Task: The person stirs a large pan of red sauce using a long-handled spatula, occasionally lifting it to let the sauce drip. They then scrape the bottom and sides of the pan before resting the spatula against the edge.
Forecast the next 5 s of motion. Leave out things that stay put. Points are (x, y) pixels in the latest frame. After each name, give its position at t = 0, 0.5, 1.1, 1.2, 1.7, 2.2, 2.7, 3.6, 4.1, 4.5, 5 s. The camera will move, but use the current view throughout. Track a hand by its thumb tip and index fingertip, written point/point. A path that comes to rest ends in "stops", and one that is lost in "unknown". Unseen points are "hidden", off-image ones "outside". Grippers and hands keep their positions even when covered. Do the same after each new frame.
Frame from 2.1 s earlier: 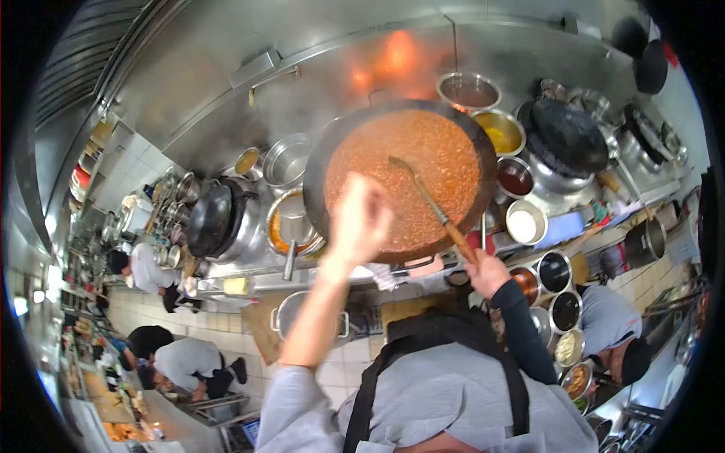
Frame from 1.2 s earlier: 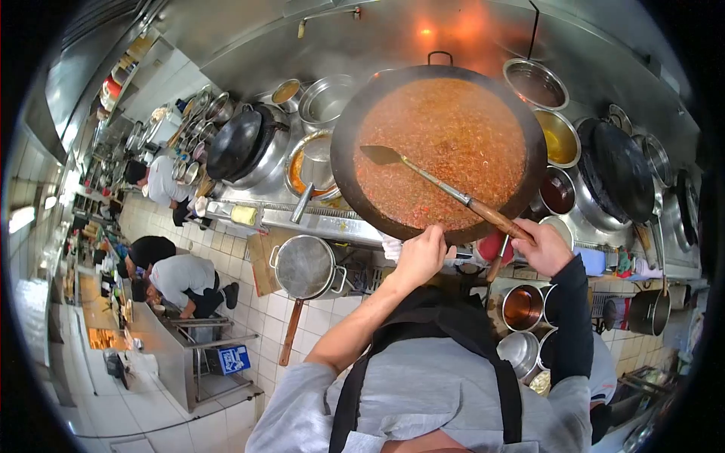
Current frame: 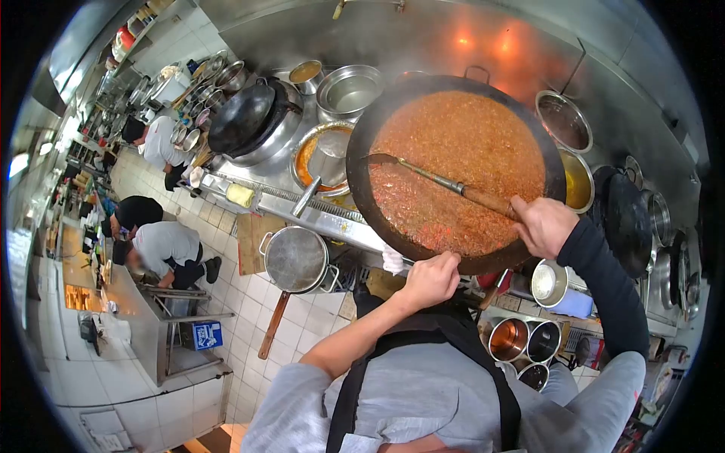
long metal spatula with wooden handle: (451, 185) (453, 199) (451, 207) (450, 209) (454, 216) (458, 207) (452, 213) (461, 213) (448, 191) (449, 174) (454, 204)
right hand: (523, 229)/(527, 217) (503, 242)/(510, 252) (503, 256)/(508, 264) (504, 257)/(509, 266) (510, 268)/(518, 276) (527, 252)/(532, 248) (521, 259)/(525, 269) (527, 265)/(535, 268) (528, 227)/(532, 213) (524, 204)/(524, 191) (504, 251)/(509, 256)

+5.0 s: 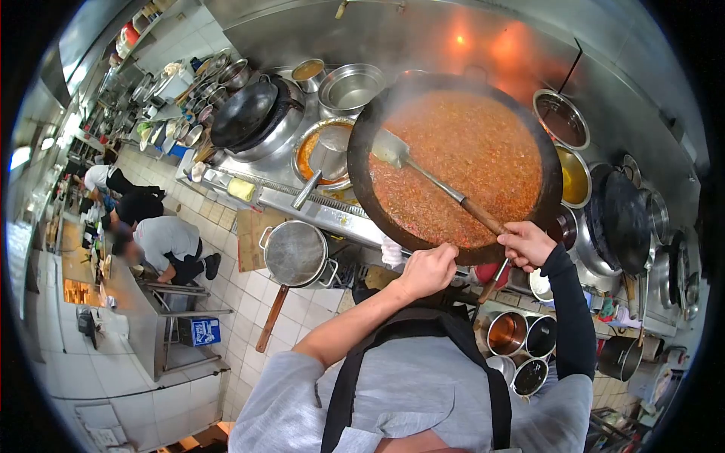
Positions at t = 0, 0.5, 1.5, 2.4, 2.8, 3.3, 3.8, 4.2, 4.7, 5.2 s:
long metal spatula with wooden handle: (451, 193) (460, 234) (485, 229) (499, 218) (572, 215) (555, 263) (487, 263) (477, 200) (530, 214) (509, 222)
right hand: (501, 239)/(506, 244) (510, 276)/(502, 285) (531, 293)/(528, 288) (531, 289)/(525, 287) (597, 277)/(605, 268) (600, 307)/(595, 317) (542, 310)/(530, 317) (512, 261)/(504, 263) (534, 274)/(537, 276) (523, 294)/(520, 293)

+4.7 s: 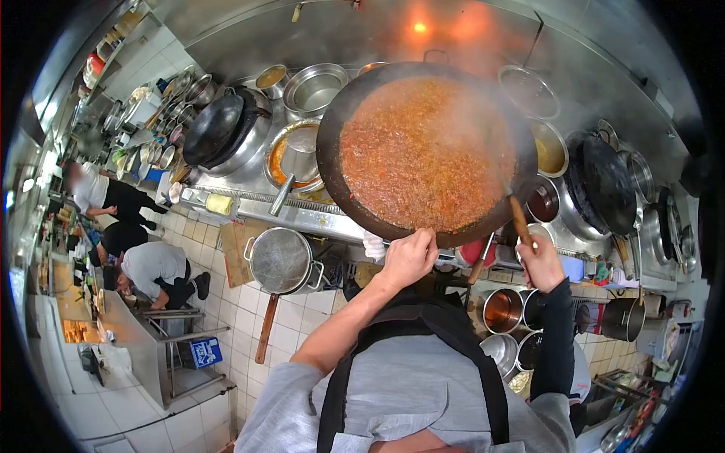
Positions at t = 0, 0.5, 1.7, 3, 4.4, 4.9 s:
long metal spatula with wooden handle: (506, 187) (485, 198) (417, 167) (411, 182) (408, 156) (406, 166)
right hand: (519, 246)/(522, 248) (510, 268)/(507, 268) (444, 222)/(444, 221) (455, 234)/(460, 240) (486, 193)/(480, 177) (466, 216)/(469, 204)

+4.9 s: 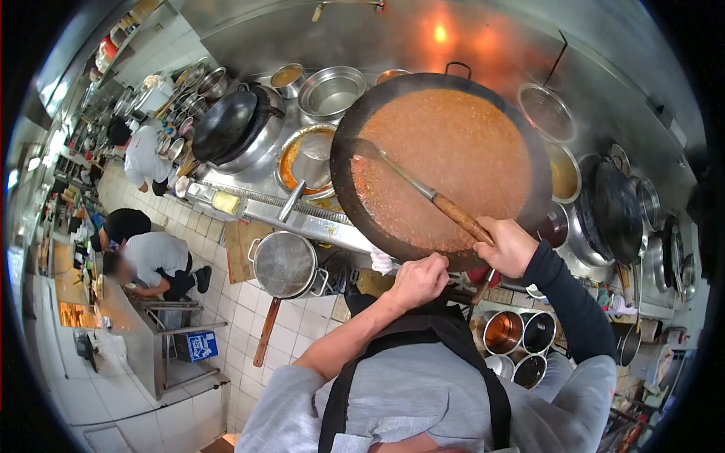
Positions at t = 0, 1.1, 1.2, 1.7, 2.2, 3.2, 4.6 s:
long metal spatula with wooden handle: (425, 190) (432, 214) (432, 214) (435, 217) (444, 215) (437, 204) (437, 218)
right hand: (480, 246)/(484, 234) (480, 267)/(486, 274) (483, 269)/(489, 276) (487, 273)/(491, 279) (507, 270)/(508, 253) (513, 253)/(507, 233) (491, 268)/(491, 272)

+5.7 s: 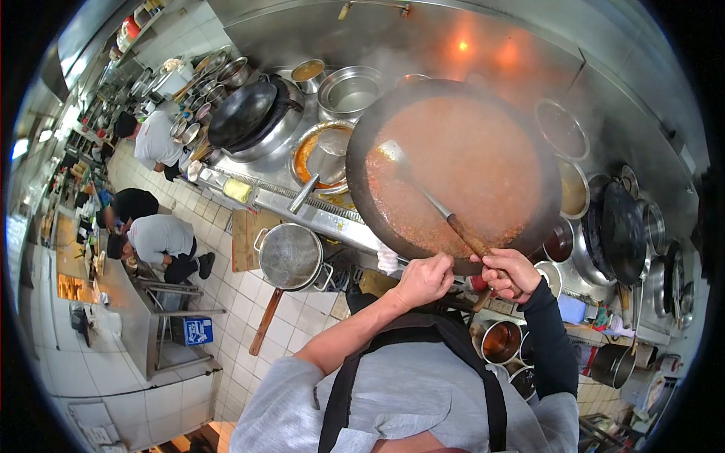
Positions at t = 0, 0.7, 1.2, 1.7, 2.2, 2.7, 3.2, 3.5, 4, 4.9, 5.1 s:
long metal spatula with wooden handle: (443, 211) (503, 193) (522, 237) (540, 215) (538, 236) (525, 240) (510, 237) (515, 232) (516, 235) (524, 236) (524, 234)
right hand: (486, 257)/(475, 260) (529, 272)/(537, 249) (526, 302)/(528, 296) (538, 288)/(549, 273) (533, 293)/(532, 294) (518, 309)/(519, 300) (509, 302)/(508, 296) (506, 309)/(520, 291) (501, 306)/(508, 305) (501, 306)/(506, 306) (503, 301)/(509, 300)

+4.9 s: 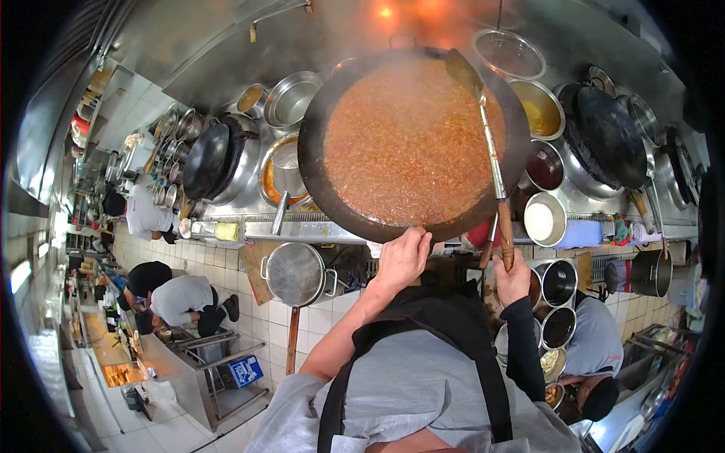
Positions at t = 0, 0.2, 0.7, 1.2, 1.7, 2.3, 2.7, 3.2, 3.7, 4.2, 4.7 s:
left hand: (429, 237)/(422, 234) (428, 236)/(422, 233) (427, 235)/(421, 233) (426, 236)/(421, 233) (427, 236)/(421, 235) (426, 237)/(421, 237) (426, 236)/(420, 236) (426, 236)/(421, 236) (426, 237)/(421, 235) (449, 245)/(436, 252) (438, 248)/(424, 256)

